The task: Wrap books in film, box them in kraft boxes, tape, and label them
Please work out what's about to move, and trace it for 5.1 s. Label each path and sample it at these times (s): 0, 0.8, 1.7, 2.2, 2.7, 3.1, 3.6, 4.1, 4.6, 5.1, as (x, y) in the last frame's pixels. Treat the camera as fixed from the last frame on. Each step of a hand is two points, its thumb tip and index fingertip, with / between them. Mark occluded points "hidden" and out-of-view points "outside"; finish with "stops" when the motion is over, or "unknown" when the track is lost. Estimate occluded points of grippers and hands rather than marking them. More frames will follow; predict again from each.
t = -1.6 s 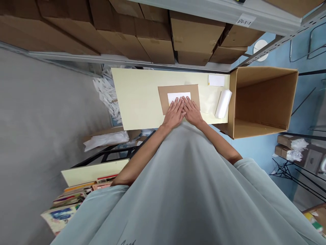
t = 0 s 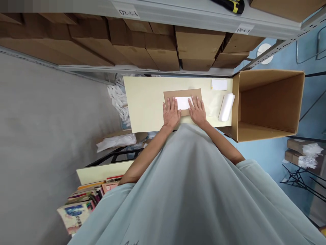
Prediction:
small kraft box: (183, 103) (177, 93) (162, 113) (162, 113) (158, 117) (158, 121) (194, 125) (253, 134) (262, 125) (247, 112)
white shipping label: (183, 103) (176, 86) hidden hidden hidden hidden (203, 117) (264, 128) hidden hidden
left hand: (181, 110)/(178, 100) (161, 106)/(156, 101) (158, 116)/(151, 104) (160, 125)/(158, 111) (147, 120)/(146, 112) (145, 123)/(146, 121) (184, 128)/(177, 119) (253, 141)/(255, 125) (256, 117)/(257, 109) (243, 110)/(243, 103)
right hand: (189, 108)/(188, 99) (199, 106)/(198, 102) (170, 116)/(172, 105) (174, 119)/(176, 108) (171, 121)/(179, 109) (170, 127)/(178, 115) (209, 139)/(212, 132) (252, 145)/(248, 142) (259, 133)/(255, 132) (244, 118)/(241, 119)

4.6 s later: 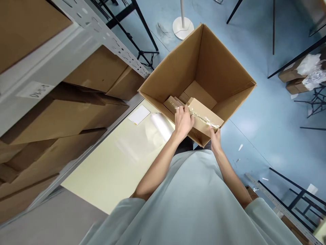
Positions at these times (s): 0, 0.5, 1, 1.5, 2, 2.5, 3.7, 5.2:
small kraft box: (204, 118) (198, 100) (182, 98) (169, 102) (168, 98) (161, 101) hidden hidden
left hand: (194, 114)/(188, 104) (195, 101)/(190, 95) (177, 95)/(172, 92) (175, 104)/(166, 98) (181, 107)/(174, 104) (187, 126)/(190, 120) outside outside
right hand: (211, 126)/(212, 123) (204, 106)/(204, 109) (186, 108)/(186, 109) (177, 111)/(176, 113) (182, 114)/(182, 115) (184, 121)/(184, 121) outside outside

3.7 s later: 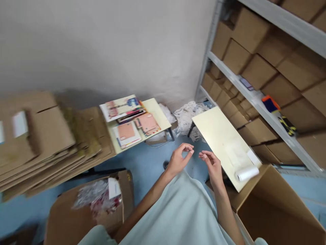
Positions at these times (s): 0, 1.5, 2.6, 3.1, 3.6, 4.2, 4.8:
cream book with red and blue cover art: (120, 108) (120, 108) (127, 110) (161, 105) (214, 114) (234, 118) (239, 112)
left hand: (193, 151)/(192, 151) (103, 124)/(103, 124) (117, 120)/(117, 121) (153, 104)/(157, 107) (213, 106)/(210, 110) (235, 112)/(231, 115) (233, 108)/(234, 105)
right hand: (203, 154)/(201, 153) (127, 100)/(132, 105) (132, 106)/(141, 108) (164, 113)/(173, 116) (220, 117)/(217, 119) (241, 122)/(240, 125) (244, 111)/(238, 116)

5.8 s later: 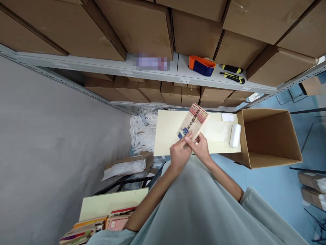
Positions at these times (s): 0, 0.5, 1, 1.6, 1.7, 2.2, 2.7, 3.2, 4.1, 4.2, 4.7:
cream book with red and blue cover art: (193, 123) (192, 131) (183, 126) (194, 127) (193, 127) (184, 122) (191, 127) (189, 138) (186, 128) (184, 126) (171, 130)
left hand: (193, 140)/(194, 135) (184, 137)/(185, 137) (185, 133)/(183, 133) (182, 132)/(181, 125) (183, 133)/(185, 129) (181, 129)/(182, 128) (182, 133)/(177, 123) (176, 131)/(174, 133) (169, 130)/(172, 131) (169, 126)/(169, 130) (161, 135)/(160, 125)
right hand: (186, 137)/(188, 131) (200, 135)/(197, 138) (192, 132)/(192, 125) (198, 132)/(198, 135) (198, 133)/(198, 136) (191, 130)/(194, 119) (198, 128)/(194, 124) (199, 136)/(195, 132) (203, 123)/(197, 131) (200, 121)/(197, 130) (175, 132)/(177, 128)

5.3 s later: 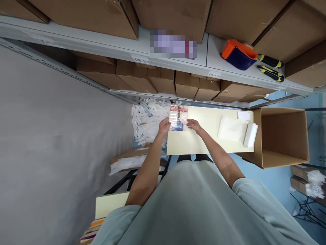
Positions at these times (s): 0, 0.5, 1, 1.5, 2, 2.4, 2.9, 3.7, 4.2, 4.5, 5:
cream book with red and blue cover art: (178, 118) (179, 117) (179, 117) (179, 117) (179, 117) (179, 117) (178, 118) (192, 118) (204, 135) stops
roll of clear film: (251, 135) (251, 135) (251, 131) (236, 131) (247, 134) (253, 132) (251, 135) stops
left hand: (172, 123)/(171, 118) (200, 133)/(199, 131) (219, 130)/(219, 128) (193, 137)/(193, 135) (190, 137)/(190, 134) (191, 138)/(192, 134) (176, 131)/(171, 126) (184, 127)/(182, 126) (197, 143)/(196, 143) (196, 143)/(194, 144) (191, 137)/(192, 138)
right hand: (187, 123)/(186, 121) (232, 135)/(230, 133) (243, 137)/(250, 130) (233, 138)/(235, 130) (248, 139)/(251, 134) (249, 140)/(251, 133) (214, 135)/(213, 129) (196, 126)/(196, 122) (208, 139)/(208, 138) (205, 138)/(206, 137) (205, 143)/(206, 136)

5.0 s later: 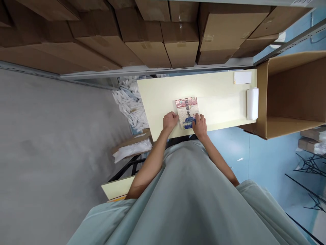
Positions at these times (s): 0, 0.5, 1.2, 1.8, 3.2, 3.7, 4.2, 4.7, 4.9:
cream book with red and blue cover art: (188, 112) (194, 111) (207, 108) stops
yellow and black utility knife: outside outside outside outside hidden (223, 101) (221, 100) (221, 109) (222, 114)
left hand: (177, 116)/(177, 118) (189, 116)/(188, 117) (217, 110)/(217, 111) (217, 105)/(217, 107) (215, 110)/(217, 105) (216, 109)/(218, 103) stops
right hand: (194, 122)/(195, 114) (187, 127)/(190, 121) (217, 117)/(216, 113) (218, 115)/(216, 117) unknown

